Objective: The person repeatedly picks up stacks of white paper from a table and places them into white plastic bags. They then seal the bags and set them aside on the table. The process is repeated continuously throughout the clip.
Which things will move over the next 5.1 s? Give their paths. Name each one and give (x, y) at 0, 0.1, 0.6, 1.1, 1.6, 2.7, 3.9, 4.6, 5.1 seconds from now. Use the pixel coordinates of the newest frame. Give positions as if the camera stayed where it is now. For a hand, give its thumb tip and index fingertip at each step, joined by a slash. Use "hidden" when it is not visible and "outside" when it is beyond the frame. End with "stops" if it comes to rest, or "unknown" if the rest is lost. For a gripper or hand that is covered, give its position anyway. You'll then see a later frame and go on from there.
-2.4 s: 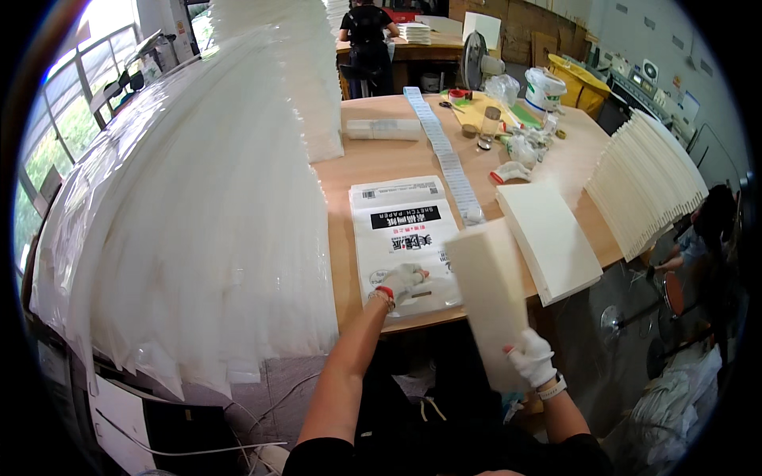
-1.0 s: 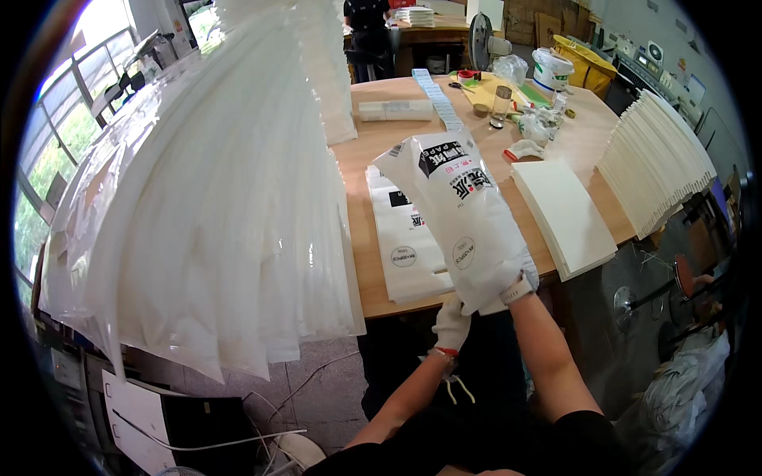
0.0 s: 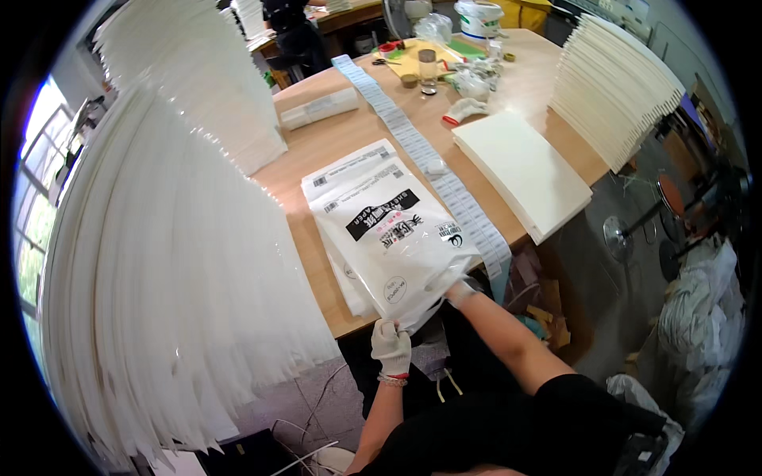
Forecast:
printed plastic sketch paper bag: (396, 242) (399, 244) (416, 260) (408, 257) (410, 259) (410, 259) (404, 259) (411, 257) (398, 222)
bundle of white paper sheets: (399, 248) (401, 250) (416, 262) (408, 259) (411, 260) (411, 260) (404, 261) (410, 258) (399, 226)
small barcode sticker: hidden hidden hidden hidden hidden (432, 223) (356, 214) hidden hidden
left hand: (398, 330)/(393, 322) (398, 334)/(395, 329) (440, 356)/(433, 350) (488, 304)/(481, 308) (492, 340)/(489, 340) (437, 362)/(442, 353) (400, 354)/(409, 351) (398, 350)/(403, 344) (399, 378)/(393, 363)
right hand: (422, 281)/(420, 267) (440, 295)/(441, 281) (479, 279)/(478, 285) (473, 277)/(473, 284) (505, 265)/(507, 261) (438, 218)/(434, 219) (359, 209)/(366, 211) (375, 201)/(382, 182) (451, 261)/(446, 244)

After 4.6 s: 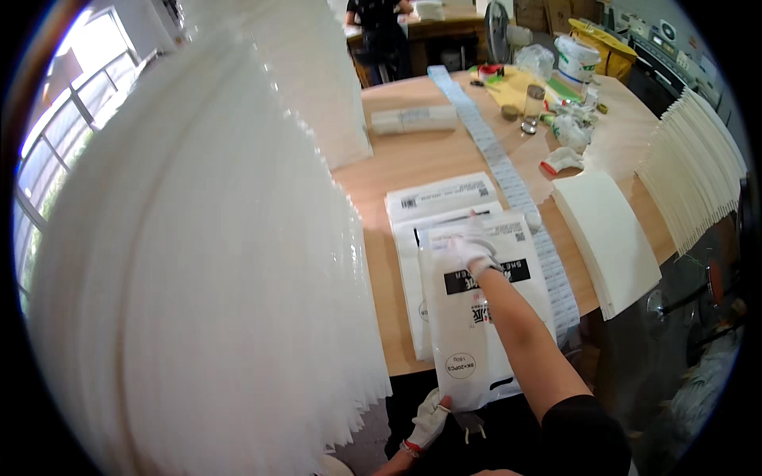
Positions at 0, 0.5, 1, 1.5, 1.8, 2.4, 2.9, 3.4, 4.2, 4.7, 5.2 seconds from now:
printed plastic sketch paper bag: (483, 305) (509, 289) hidden hidden hidden hidden hidden hidden hidden hidden hidden
printed plastic sketch paper bag: (412, 268) (412, 268) (412, 268) (412, 268) (412, 268) (412, 268) (412, 268) (456, 256) (501, 210) (494, 263) (480, 294)
bundle of white paper sheets: (483, 307) (511, 294) hidden hidden hidden hidden hidden hidden hidden hidden hidden
bundle of white paper sheets: (607, 238) (607, 238) (607, 238) (607, 238) (606, 236) (586, 319) (577, 313) (517, 363) (517, 260) (503, 274) (480, 296)
left hand: (449, 398)/(452, 391) (485, 461)/(485, 447) unknown
right hand: (455, 234)/(466, 215) (531, 325)/(530, 305) unknown

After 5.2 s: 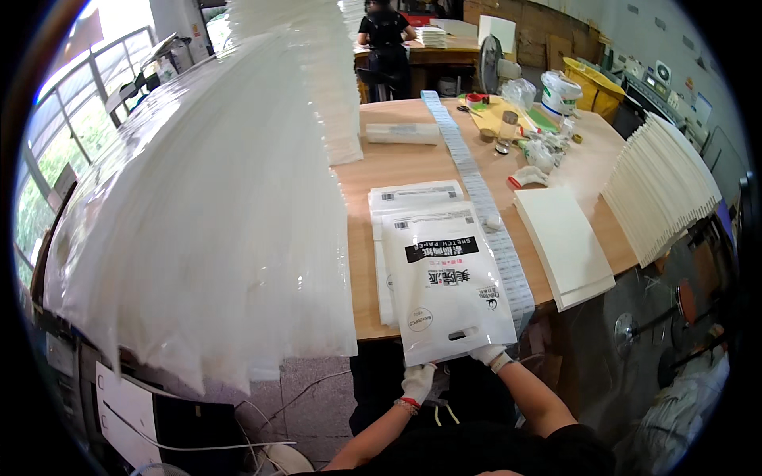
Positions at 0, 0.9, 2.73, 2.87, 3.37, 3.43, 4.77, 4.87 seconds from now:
printed plastic sketch paper bag: (448, 280) (436, 292) (435, 301) (437, 298) (451, 282) (441, 266) hidden hidden
bundle of white paper sheets: (448, 282) (436, 294) (435, 303) (437, 300) (451, 284) (441, 269) hidden hidden
small barcode sticker: hidden (522, 323) (396, 244) (397, 241) hidden hidden hidden hidden
left hand: (430, 361)/(420, 355) (514, 318)/(512, 324) (403, 376)/(399, 377) (411, 373)/(413, 374) (450, 332)/(451, 320) (457, 349)/(459, 334) (402, 371)/(397, 368) (445, 352)/(443, 348)
right hand: (462, 340)/(464, 331) (532, 321)/(537, 302) (401, 242)/(403, 240) (401, 243)/(408, 229) (480, 319)/(481, 302) (472, 315)/(474, 299) (564, 289)/(569, 275) (568, 281)/(568, 276)

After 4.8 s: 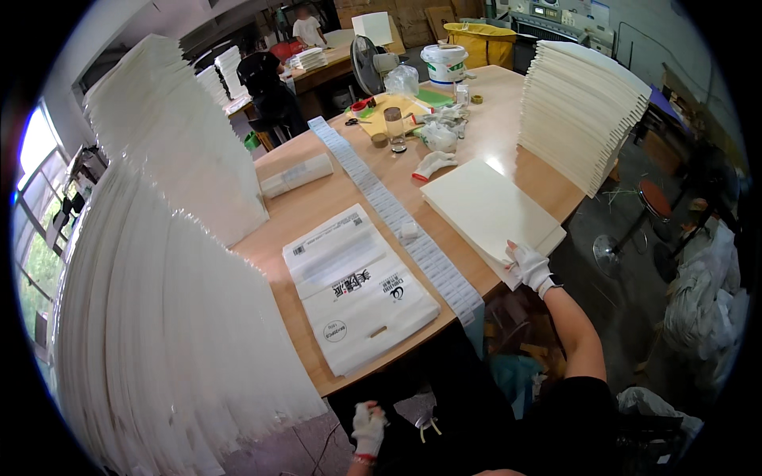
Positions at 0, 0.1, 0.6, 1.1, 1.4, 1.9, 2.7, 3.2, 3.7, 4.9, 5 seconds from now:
printed plastic sketch paper bag: (355, 287) (355, 287) (355, 287) (347, 291) (341, 285) (335, 267) (375, 297) (375, 315) (384, 323) stops
bundle of white paper sheets: (492, 212) (490, 208) (487, 302) (469, 294) (419, 339) (381, 290) (388, 302) (377, 317) (385, 326) stops
left hand: (379, 407)/(375, 404) (408, 377)/(406, 373) (460, 352)/(453, 332) (385, 330)/(374, 328) (369, 298)/(371, 305) (400, 273)/(394, 269) (428, 353)/(424, 348) (407, 381)/(402, 380) (397, 412)/(386, 400) (383, 403)/(377, 396) (364, 425)/(360, 422)
right hand: (511, 262)/(510, 245) (510, 253)/(510, 247) (526, 310)/(514, 313) (485, 329)/(484, 321) (467, 360)/(473, 352) (390, 297)/(398, 282) (422, 326)/(420, 308) (420, 357)/(416, 348) (486, 299)/(494, 304) (336, 285)/(337, 286) (326, 286)/(327, 288)

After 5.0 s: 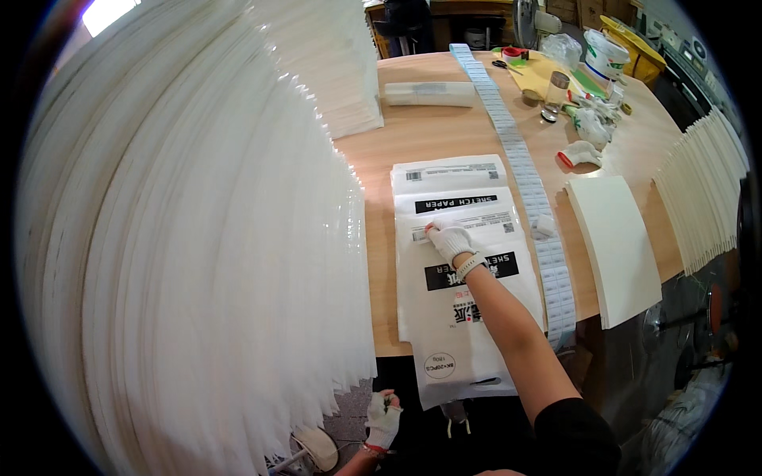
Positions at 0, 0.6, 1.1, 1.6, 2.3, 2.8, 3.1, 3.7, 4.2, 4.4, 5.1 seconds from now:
printed plastic sketch paper bag: (468, 303) (472, 303) (473, 305) (485, 294) (68, 201) hidden hidden hidden hidden hidden hidden
printed plastic sketch paper bag: (452, 195) (452, 195) (452, 195) (452, 195) (452, 195) (452, 195) (452, 195) (452, 195) (465, 244) (462, 238) (492, 203)
bundle of white paper sheets: (468, 306) (472, 305) (473, 307) (485, 298) (70, 204) hidden hidden hidden hidden hidden hidden
bundle of white paper sheets: (616, 246) (616, 246) (616, 246) (616, 246) (616, 246) (623, 248) (625, 244) (585, 329) (569, 324) (511, 360) (503, 251)
left hand: (399, 397)/(395, 392) (405, 390)/(400, 386) (431, 391)/(435, 387) (491, 460)/(484, 453) (52, 337)/(57, 326) (349, 402)/(351, 402) (512, 375)/(514, 372) (543, 386)/(549, 349) (474, 295)/(465, 292) (477, 255)/(471, 258) (471, 323)/(454, 299)
right hand: (430, 232)/(429, 232) (429, 229)/(429, 230) (440, 230)/(452, 211) (510, 336)/(513, 316) unknown

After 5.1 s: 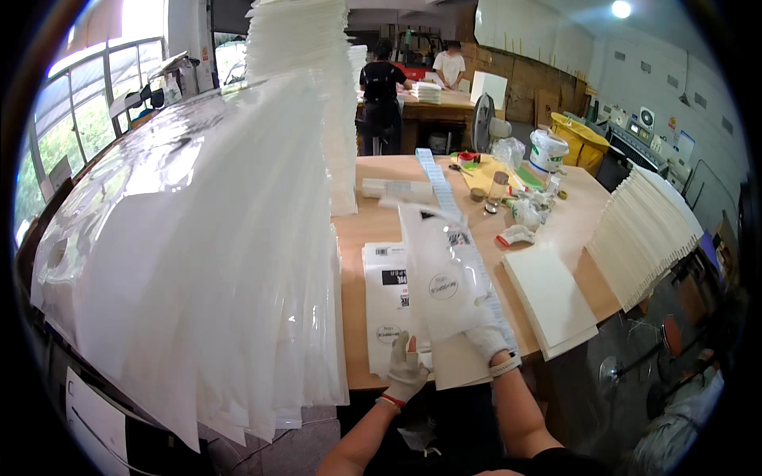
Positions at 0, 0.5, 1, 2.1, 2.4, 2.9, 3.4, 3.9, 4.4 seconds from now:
printed plastic sketch paper bag: (443, 264) (462, 295) (438, 334) (432, 344) (432, 344) (432, 344) (429, 353) stops
bundle of white paper sheets: (452, 303) (469, 309) (437, 336) (431, 346) (431, 346) (431, 346) (429, 355) stops
small barcode sticker: hidden hidden hidden hidden (510, 375) (519, 370) (396, 300) (393, 298) (389, 297)
left hand: (430, 354)/(416, 331) (452, 387)/(449, 387) (426, 408)/(428, 410) (414, 433)/(415, 431) (496, 374)/(496, 374) (510, 365)/(509, 369) (405, 419)/(403, 418) (376, 424)/(375, 425) (392, 425)/(386, 424)
right hand: (460, 322)/(465, 308) (472, 351)/(475, 345) (446, 382)/(440, 379) (510, 377)/(517, 372) (520, 371)/(523, 357) (530, 368)/(530, 365) (406, 296)/(405, 298) (397, 292)/(398, 296) (395, 293)/(397, 296)

